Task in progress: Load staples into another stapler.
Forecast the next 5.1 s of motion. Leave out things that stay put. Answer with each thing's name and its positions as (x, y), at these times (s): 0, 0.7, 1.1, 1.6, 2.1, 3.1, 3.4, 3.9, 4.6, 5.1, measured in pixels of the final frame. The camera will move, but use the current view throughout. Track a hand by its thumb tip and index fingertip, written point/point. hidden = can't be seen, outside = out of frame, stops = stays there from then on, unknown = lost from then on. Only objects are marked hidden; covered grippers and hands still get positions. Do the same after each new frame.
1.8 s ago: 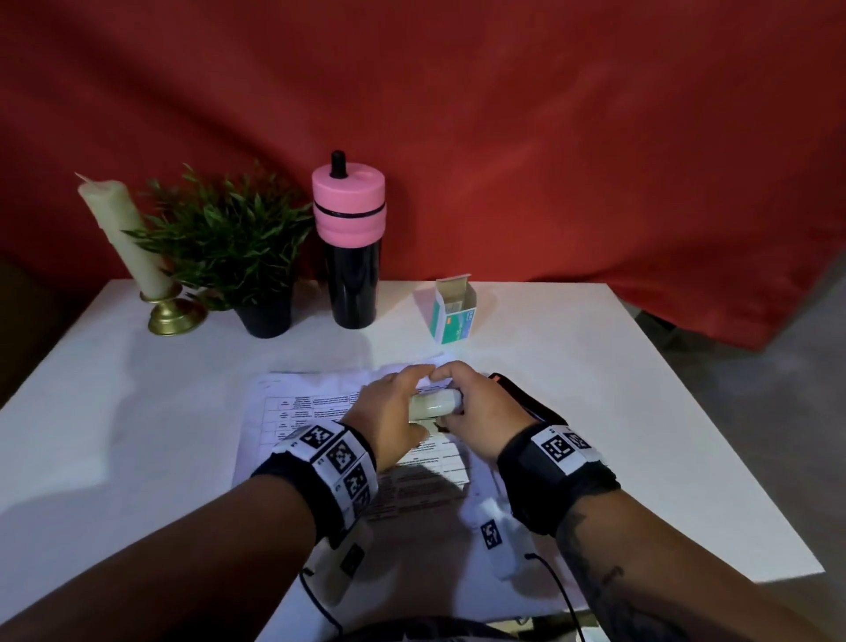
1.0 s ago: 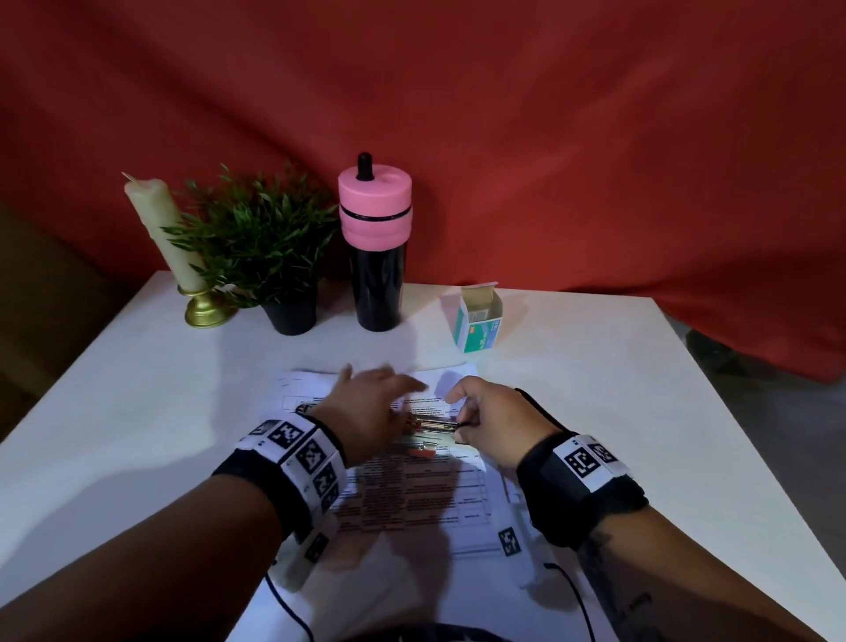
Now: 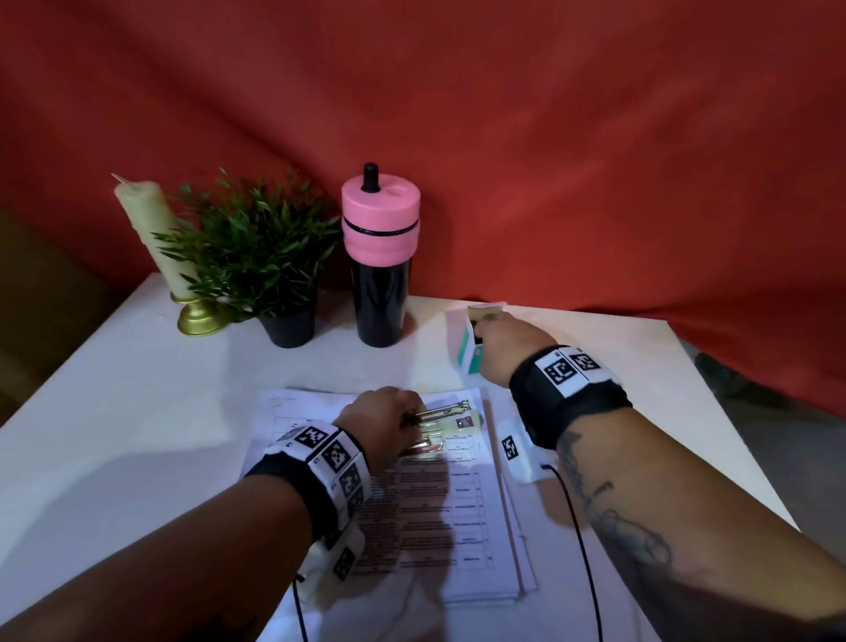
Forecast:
white stapler: (431, 422) (431, 422) (430, 422) (431, 421) (430, 423) (425, 425) (427, 423) (410, 428) (455, 420) (420, 420)
strip of staples: hidden hidden hidden hidden (466, 366) (439, 413) hidden hidden hidden hidden
left hand: (420, 431)/(424, 421) (421, 428)/(425, 419) (424, 430)/(425, 418) (422, 429)/(425, 419) (419, 429)/(422, 419) (416, 430)/(422, 423) (418, 430)/(421, 420) (357, 432)/(353, 418) (419, 427)/(442, 399) (390, 414)/(390, 372)
right hand: (496, 351)/(478, 339) (504, 330)/(484, 333) (502, 354)/(489, 355) (495, 330)/(473, 331) (463, 383)/(458, 363) (445, 421)/(441, 405) (449, 422)/(452, 404) (461, 415)/(452, 393) (457, 446)/(450, 374) (431, 428)/(431, 393)

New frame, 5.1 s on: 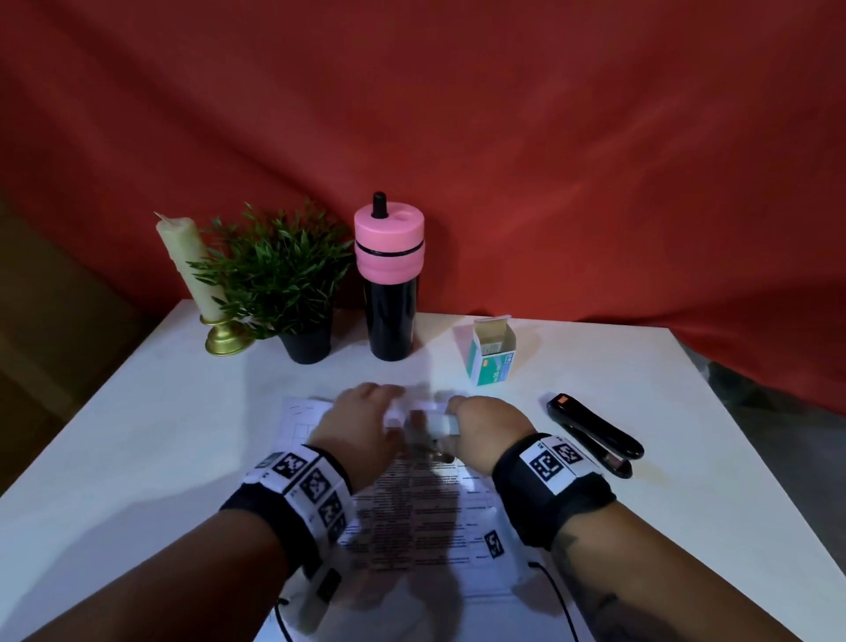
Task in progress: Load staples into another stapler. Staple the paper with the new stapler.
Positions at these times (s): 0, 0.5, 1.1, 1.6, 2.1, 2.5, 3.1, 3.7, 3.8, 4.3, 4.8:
white stapler: (431, 426) (439, 413) (449, 405) (533, 245) (530, 232) (554, 240) (636, 249) (650, 254) (631, 233) (582, 213) (604, 238)
printed paper sheets: (403, 503) (380, 498) (379, 497) (398, 407) (454, 407) (470, 415) (478, 394) (467, 373) (475, 380) (490, 385) (489, 383)
left hand: (403, 420)/(402, 381) (307, 413)/(285, 386) (323, 404)/(313, 397) (373, 305)/(369, 312) (442, 322)/(425, 343) (470, 323)/(451, 339) (454, 337)/(471, 333) (439, 311)/(459, 292) (452, 302)/(457, 273) (494, 311)/(467, 297) (469, 322)/(484, 311)
right hand: (441, 433)/(441, 401) (437, 415)/(446, 406) (440, 406)/(453, 396) (513, 214)/(502, 221) (502, 199)/(472, 240) (521, 208)/(496, 243) (634, 208)/(566, 234) (645, 229)/(596, 278) (617, 204)/(581, 235) (549, 183)/(523, 215) (591, 207)/(546, 230)

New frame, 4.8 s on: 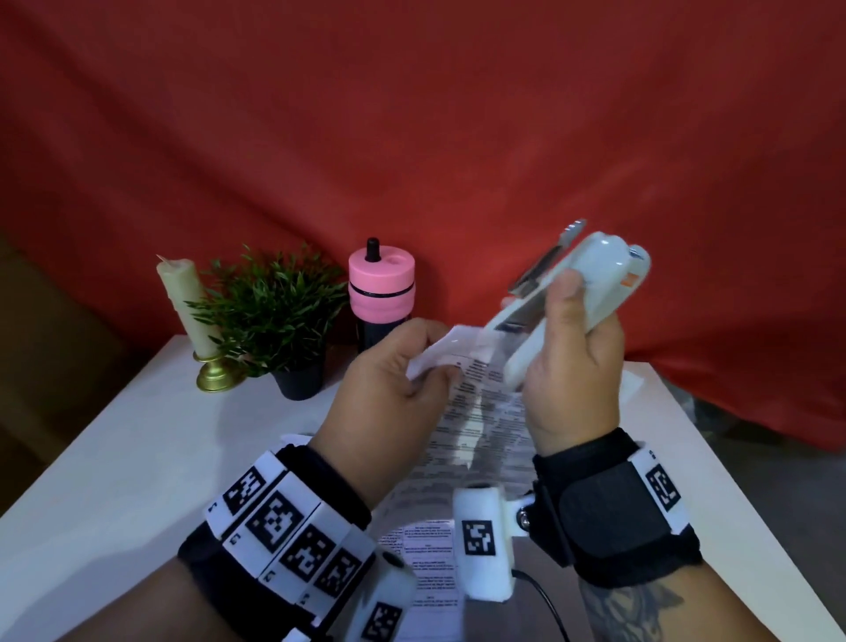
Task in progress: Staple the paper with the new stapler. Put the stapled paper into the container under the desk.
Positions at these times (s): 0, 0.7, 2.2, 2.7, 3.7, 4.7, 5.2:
white stapler: (575, 294) (635, 320) (639, 313) (635, 298) (524, 451) (501, 462) (501, 462)
printed paper sheets: (476, 424) (471, 403) (469, 364) (466, 386) (427, 517) (741, 509) outside
left hand: (456, 365)/(470, 355) (439, 344)/(458, 331) (455, 393)/(453, 381) (441, 344)/(453, 322) (389, 385)/(380, 405) (666, 532)/(660, 498) outside
right hand: (561, 269)/(525, 283) (634, 291)/(575, 329) (633, 289)/(580, 278) (618, 267)/(579, 273) (526, 462)/(539, 457) outside outside

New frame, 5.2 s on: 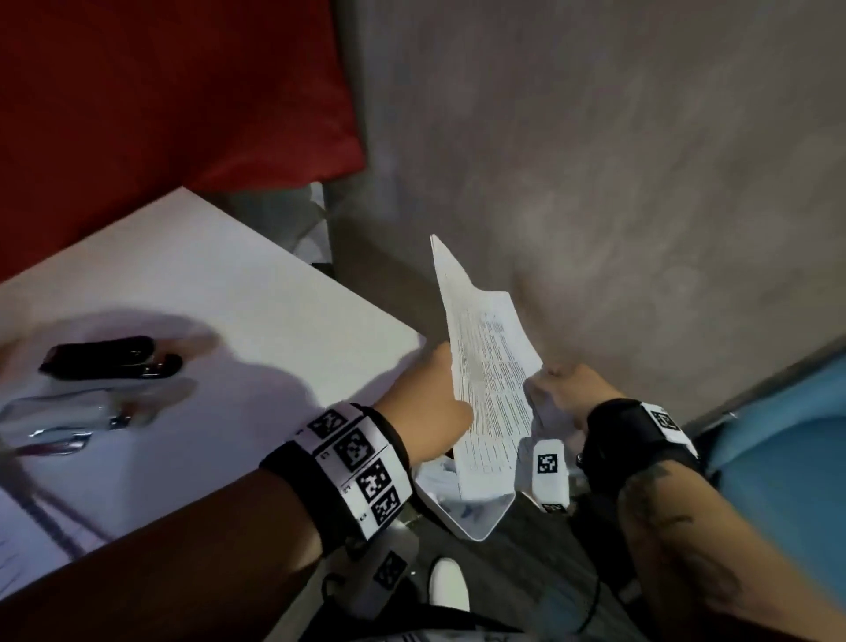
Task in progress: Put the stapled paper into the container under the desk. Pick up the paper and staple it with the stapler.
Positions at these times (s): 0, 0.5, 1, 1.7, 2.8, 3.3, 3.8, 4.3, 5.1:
printed paper sheets: (489, 377) (479, 489) (459, 521) (475, 500) (465, 483) (465, 483) (465, 483) (465, 483) hidden
left hand: (457, 390)/(476, 358) (454, 463)/(461, 460) (432, 487)/(426, 480) (455, 468)/(458, 465) (449, 455)/(451, 449) (483, 421)/(478, 408) (476, 320)/(474, 293) (157, 316)/(161, 288) outside
right hand: (527, 381)/(531, 390) (543, 504)/(547, 505) (533, 523)/(523, 509) (551, 497)/(541, 497) (522, 476)/(519, 471) (525, 440)/(522, 431) (488, 313)/(480, 299) (208, 284)/(181, 270) outside

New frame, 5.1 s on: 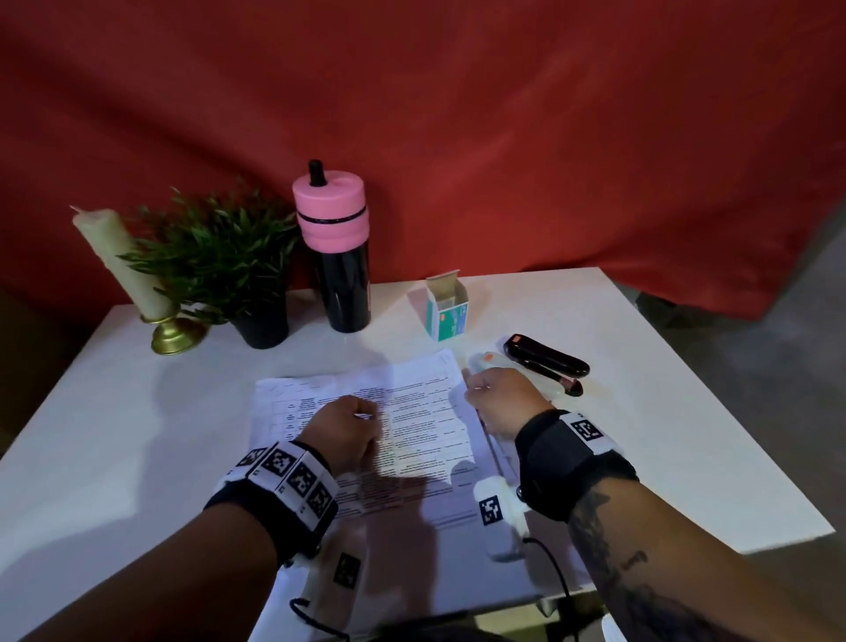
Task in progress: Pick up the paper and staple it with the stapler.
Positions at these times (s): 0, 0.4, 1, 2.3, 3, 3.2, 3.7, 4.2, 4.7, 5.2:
white stapler: (494, 361) (494, 361) hidden (476, 246) (492, 231) (491, 230) (562, 241) (549, 203) (520, 173) (526, 188)
printed paper sheets: (397, 450) (378, 437) (416, 408) (423, 377) (437, 358) (438, 353) (445, 295) (448, 289) (449, 292) (456, 304)
left hand: (374, 428)/(377, 421) (378, 432)/(381, 418) (329, 382)/(327, 370) (415, 313)/(410, 314) (435, 306)/(435, 304) (442, 312)/(437, 315) (422, 321)/(423, 287) (412, 261)/(427, 243) (425, 263)/(433, 247) (430, 292)/(448, 270)
right hand: (472, 391)/(467, 406) (451, 388)/(454, 389) (528, 348)/(516, 357) (460, 204)/(450, 221) (461, 192)/(457, 235) (455, 198)/(466, 246) (542, 217)/(535, 241) (531, 154)/(499, 186) (490, 122)/(473, 178) (500, 141)/(480, 188)

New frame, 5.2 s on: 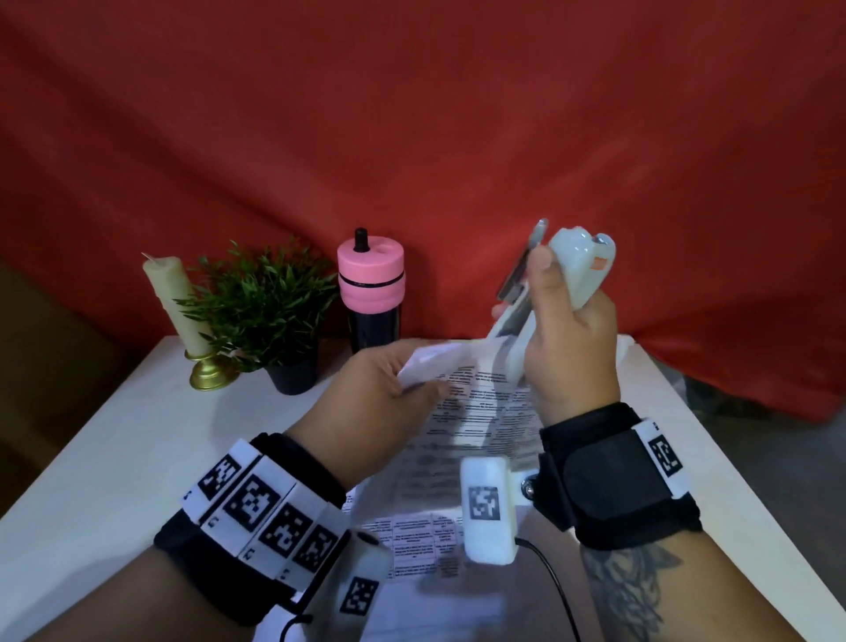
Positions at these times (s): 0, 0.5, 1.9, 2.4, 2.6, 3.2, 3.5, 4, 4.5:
white stapler: (558, 289) (638, 323) (600, 271) (628, 305) (614, 314) (610, 299) (541, 395) (534, 448) hidden
printed paper sheets: (469, 424) (478, 378) (479, 425) (473, 380) (472, 387) (446, 428) (431, 484) (426, 503) (445, 438)
left hand: (452, 377)/(473, 360) (444, 392)/(475, 361) (462, 368)/(479, 345) (454, 375)/(477, 360) (442, 383)/(468, 390) (423, 321)/(418, 310) (408, 371)/(400, 380) (381, 384)/(381, 385) (409, 342)/(407, 289)
right hand: (533, 248)/(510, 288) (649, 285)/(604, 332) (579, 223)/(547, 271) (635, 273)/(596, 284) (613, 288)/(583, 298) (596, 251)/(580, 285) (517, 373)/(526, 384) (536, 465)/(548, 451) (506, 411)/(498, 412)

